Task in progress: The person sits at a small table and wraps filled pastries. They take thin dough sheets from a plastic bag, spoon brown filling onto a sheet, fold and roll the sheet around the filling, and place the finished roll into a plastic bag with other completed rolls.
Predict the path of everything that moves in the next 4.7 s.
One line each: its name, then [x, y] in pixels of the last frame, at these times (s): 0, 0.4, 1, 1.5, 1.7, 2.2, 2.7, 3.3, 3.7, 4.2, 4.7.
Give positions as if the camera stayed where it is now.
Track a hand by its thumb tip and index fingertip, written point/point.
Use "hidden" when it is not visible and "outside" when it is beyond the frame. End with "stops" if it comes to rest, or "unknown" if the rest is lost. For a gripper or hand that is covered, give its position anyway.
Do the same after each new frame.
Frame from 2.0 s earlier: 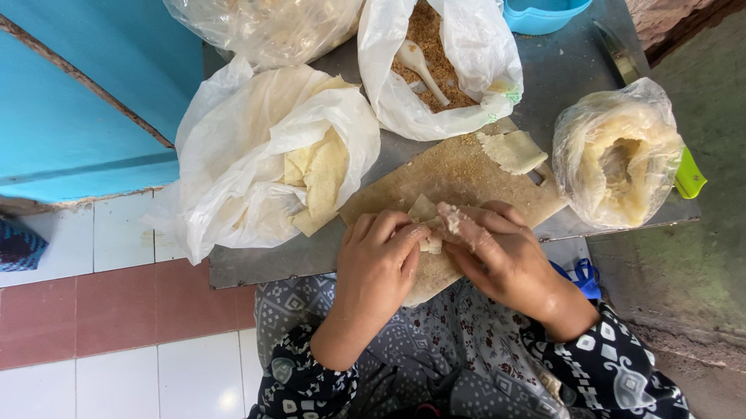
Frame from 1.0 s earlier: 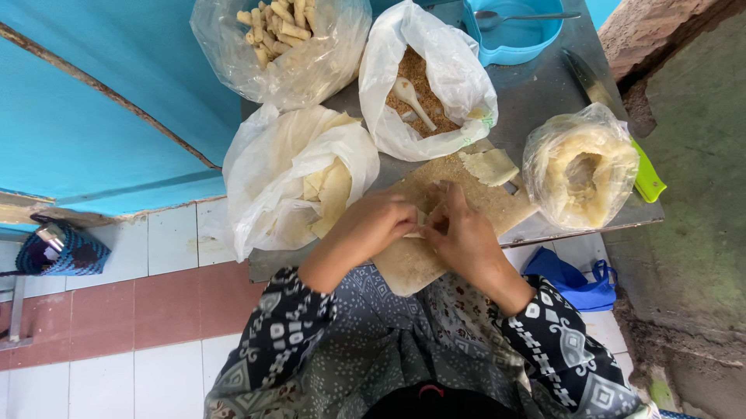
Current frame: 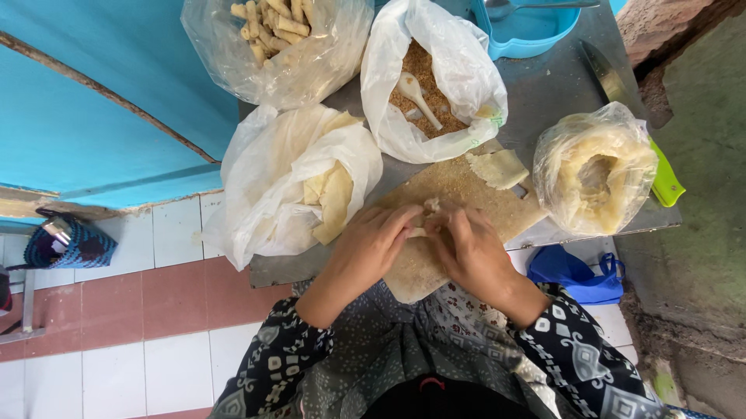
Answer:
thin dough wrapper: [420, 230] [419, 225] [420, 206] [409, 210] hidden hidden hidden hidden hidden hidden hidden
thin dough wrapper: hidden hidden hidden hidden hidden [296, 225] [322, 241] [369, 253] [423, 250] [451, 273] [405, 272]
left hand: [410, 231]/[416, 209] [414, 231]/[411, 203] [411, 223]/[403, 187] [314, 236]/[304, 211] [312, 239]/[300, 218] [327, 214]/[324, 202] [360, 212]/[360, 198] [386, 230]/[388, 216] [400, 244]/[399, 231] [411, 255]/[407, 251] [359, 246]/[368, 233]
right hand: [432, 235]/[436, 205] [428, 234]/[431, 199] [434, 226]/[430, 185] [417, 207]/[408, 163] [368, 110]/[351, 66] [359, 205]/[346, 161] [389, 218]/[388, 151] [401, 227]/[419, 175] [414, 240]/[432, 185] [448, 237]/[454, 191] [487, 218]/[483, 186]

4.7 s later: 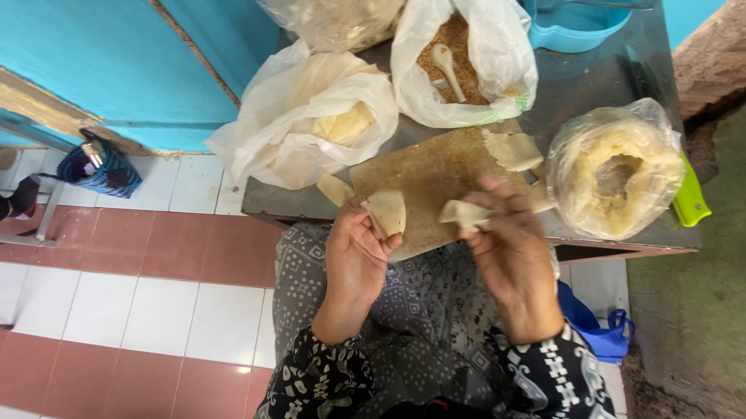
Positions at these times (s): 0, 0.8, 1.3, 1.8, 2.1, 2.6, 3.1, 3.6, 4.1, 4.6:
thin dough wrapper: [387, 213] [416, 172] [414, 187] [421, 189] [421, 189] [421, 189] [421, 189] [421, 189] [430, 192] [436, 194]
small dough sheet piece: [465, 213] [490, 153] [490, 153] [490, 153] [486, 155] [442, 206] [399, 175] [338, 116] hidden hidden
torn dough sheet piece: [513, 149] [513, 149] [513, 149] [513, 149] [513, 149] [513, 149] [513, 149] [518, 152] [424, 198] [341, 143]
left hand: [356, 211]/[369, 201] [408, 225]/[399, 192] [424, 216]/[420, 176] [420, 210]/[415, 202] [408, 187]/[406, 172] [439, 205]/[452, 200] [391, 171]/[393, 162] [344, 126]/[333, 104] [435, 197]/[444, 179] [336, 149]/[348, 142]
right hand: [491, 211]/[494, 178] [437, 226]/[465, 172] [458, 212]/[475, 165] [504, 189]/[516, 171] [504, 167]/[509, 143] [479, 214]/[504, 167] [418, 188]/[426, 139] [557, 172]/[545, 134] [460, 187]/[455, 147] [436, 234]/[431, 213]

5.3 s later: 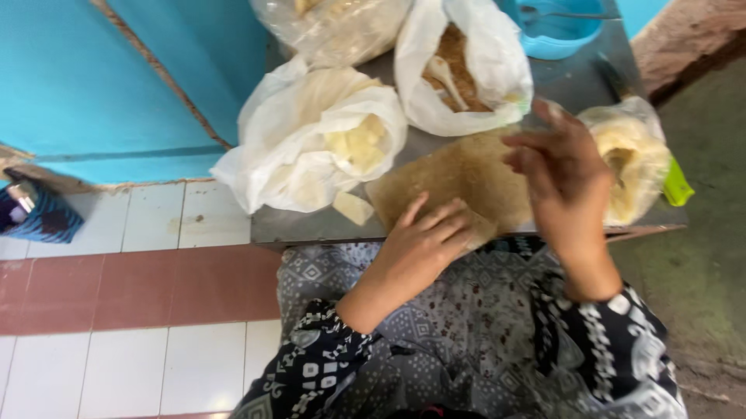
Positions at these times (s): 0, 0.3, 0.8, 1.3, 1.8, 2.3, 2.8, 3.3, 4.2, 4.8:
white plastic spoon: [446, 79] [446, 79] [446, 79] [446, 79] [446, 79] [446, 79] [446, 79] [435, 80] [457, 73] [477, 101]
thin dough wrapper: [478, 229] [446, 226] [428, 223] [434, 232] [447, 241] [450, 243] [450, 242] [451, 243] [444, 215] [444, 215]
left hand: [457, 241]/[466, 217] [415, 230]/[405, 209] [408, 222]/[399, 214] [412, 225]/[406, 216] [423, 232]/[417, 232] [428, 233]/[422, 233] [429, 236]/[421, 236] [432, 233]/[423, 232] [413, 224]/[413, 223] [423, 222]/[419, 219]
right hand: [524, 155]/[543, 111] [630, 217]/[630, 189] [574, 182]/[561, 157] [608, 184]/[587, 166] [475, 235]/[450, 216] [502, 245]/[453, 213] [470, 120]/[468, 90] [435, 116]/[447, 82] [469, 74]/[466, 40] [498, 103]/[519, 78]

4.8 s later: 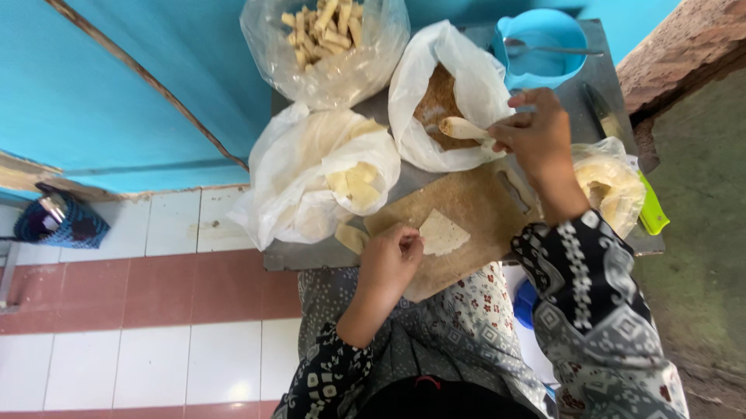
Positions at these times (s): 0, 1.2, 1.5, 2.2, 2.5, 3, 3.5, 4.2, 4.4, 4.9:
white plastic spoon: [469, 130] [469, 193] [440, 138] stops
thin dough wrapper: [442, 234] [452, 229] [445, 231] [437, 224] [435, 222] [434, 225] [434, 227] [427, 220] stops
left hand: [421, 240]/[417, 236] [437, 239]/[436, 235] [435, 241]/[429, 235] [433, 242]/[428, 237] [434, 244]/[434, 232] [431, 257]/[428, 240] [431, 233]/[422, 228] [425, 227]/[415, 224] stops
right hand: [491, 127]/[511, 103] [490, 216]/[491, 196] [465, 187]/[474, 147] [446, 231]/[453, 177] [445, 233]/[450, 200] [443, 241]/[456, 201] [438, 231]/[454, 187] [432, 229]/[442, 180] [434, 229]/[440, 185] [435, 226]/[438, 190]

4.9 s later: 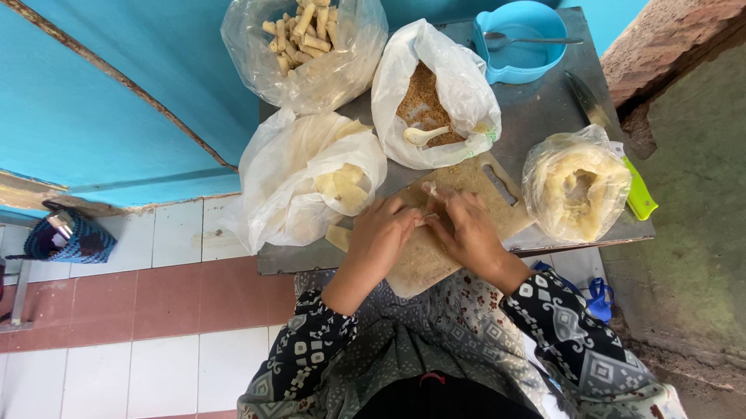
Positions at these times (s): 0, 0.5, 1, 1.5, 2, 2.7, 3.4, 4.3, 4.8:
thin dough wrapper: [424, 218] [425, 222] [429, 218] [417, 194] hidden hidden hidden hidden hidden
thin dough wrapper: hidden hidden hidden hidden hidden [347, 169] [400, 198] [422, 224] [422, 224]
left hand: [415, 223]/[413, 221] [423, 232]/[418, 204] [409, 237]/[412, 195] [312, 200]/[277, 179] [267, 219]/[240, 211] [321, 182]/[315, 169] [388, 196]/[393, 188] [404, 225]/[393, 203] [406, 233]/[395, 212]
right hand: [429, 223]/[430, 187] [429, 232]/[429, 202] [439, 232]/[438, 195] [424, 192]/[415, 152] [367, 65]/[361, 42] [380, 177]/[358, 141] [427, 183]/[426, 133] [588, 193]/[571, 175] [492, 222]/[468, 200]

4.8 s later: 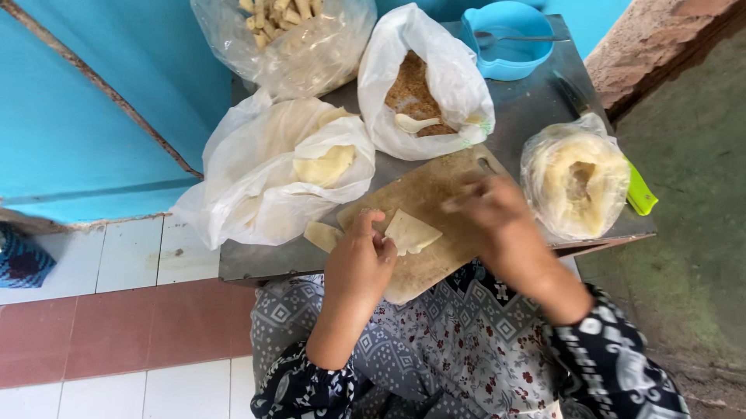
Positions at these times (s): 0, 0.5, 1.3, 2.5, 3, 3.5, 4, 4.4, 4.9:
white plastic spoon: [414, 123] [414, 123] [410, 135] [445, 114] [439, 234] [425, 249] [413, 102] stops
thin dough wrapper: [409, 233] [415, 235] [416, 238] [414, 243] [415, 240] [430, 236] [425, 238] [416, 238] [411, 246]
left hand: [391, 241]/[379, 218] [398, 244]/[383, 244] [399, 251]/[391, 250] [395, 254]/[387, 232] [397, 252]/[387, 225] [404, 248]/[394, 219] [412, 246]/[403, 221] [406, 253]/[405, 242] [408, 251]/[400, 226]
right hand: [484, 226]/[459, 201] [456, 240]/[414, 209] [432, 125]/[425, 86] [477, 116]/[496, 62] [487, 241]/[493, 201] [470, 312]/[440, 294] [462, 178]/[461, 140] [440, 236]/[438, 186] [417, 242]/[409, 181]

